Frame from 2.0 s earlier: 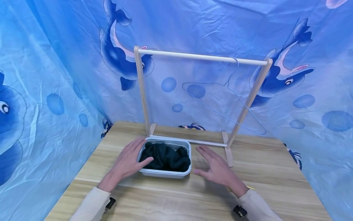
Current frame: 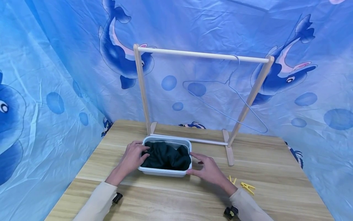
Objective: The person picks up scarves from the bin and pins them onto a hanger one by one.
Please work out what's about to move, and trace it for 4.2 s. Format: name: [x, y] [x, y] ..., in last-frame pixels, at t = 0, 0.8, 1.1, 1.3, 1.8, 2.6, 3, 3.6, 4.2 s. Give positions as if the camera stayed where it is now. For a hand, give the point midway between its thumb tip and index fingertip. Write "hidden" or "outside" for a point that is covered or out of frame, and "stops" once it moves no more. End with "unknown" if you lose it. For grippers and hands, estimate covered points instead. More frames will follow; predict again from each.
left hand: [145, 152] [146, 146] [143, 147] [143, 149] [146, 152] [147, 149] [145, 144] [142, 150] [149, 145]

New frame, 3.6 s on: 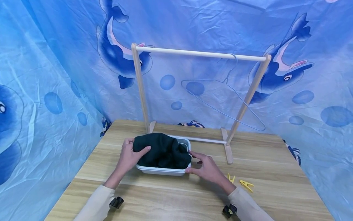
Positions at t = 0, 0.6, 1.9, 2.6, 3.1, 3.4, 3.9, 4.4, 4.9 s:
dark green fringed scarf: [162, 151] [164, 151] [164, 150] [162, 148] [161, 145] [161, 144] [161, 138] [162, 135] [164, 132]
left hand: [141, 149] [148, 144] [150, 141] [147, 134] [147, 129] [148, 128] [147, 120] [147, 114] [148, 110]
right hand: [184, 161] [184, 161] [184, 161] [184, 161] [184, 161] [184, 162] [184, 164] [189, 161] [202, 150]

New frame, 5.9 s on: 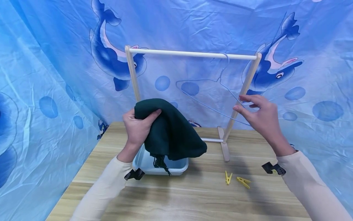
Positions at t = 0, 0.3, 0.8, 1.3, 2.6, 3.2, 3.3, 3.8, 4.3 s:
light blue wire hanger: [218, 94] [218, 94] [218, 94] [219, 94] [213, 89] [202, 102] [199, 105] [194, 111] [192, 111]
left hand: [153, 109] [155, 108] [158, 108] [155, 108] [153, 105] [151, 105] [151, 105] [153, 104] [157, 99]
right hand: [235, 102] [238, 100] [236, 101] [238, 101] [238, 94] [225, 104] [222, 106] [216, 115] [208, 123]

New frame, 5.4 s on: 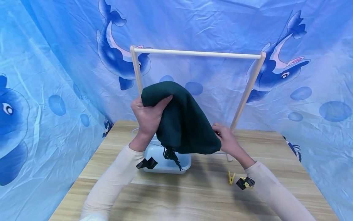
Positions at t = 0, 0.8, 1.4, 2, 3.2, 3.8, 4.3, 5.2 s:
left hand: [163, 94] [164, 99] [164, 94] [164, 93] [159, 94] [156, 95] [163, 103] [164, 93]
right hand: [207, 134] [206, 131] [207, 131] [208, 133] [208, 132] [213, 128] [214, 126] [205, 128]

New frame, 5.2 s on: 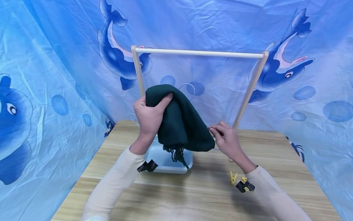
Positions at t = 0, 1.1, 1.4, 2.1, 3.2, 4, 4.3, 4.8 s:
dark green fringed scarf: [178, 120] [175, 127] [174, 128] [175, 128] [184, 124] [185, 125] [185, 122] [179, 130]
left hand: [165, 94] [161, 109] [158, 113] [160, 113] [169, 94] [169, 95] [170, 95] [166, 107]
right hand: [207, 129] [211, 128] [211, 129] [211, 128] [207, 131] [208, 135] [211, 138] [209, 132]

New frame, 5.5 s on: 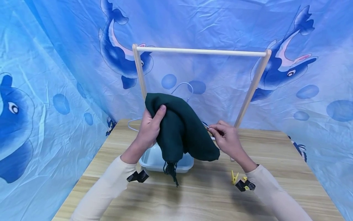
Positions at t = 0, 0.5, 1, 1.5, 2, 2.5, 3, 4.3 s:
dark green fringed scarf: [180, 128] [178, 132] [175, 136] [173, 138] [173, 140] [174, 137] [173, 142] [174, 144]
left hand: [162, 106] [163, 115] [159, 123] [158, 125] [157, 127] [157, 128] [153, 124] [155, 133]

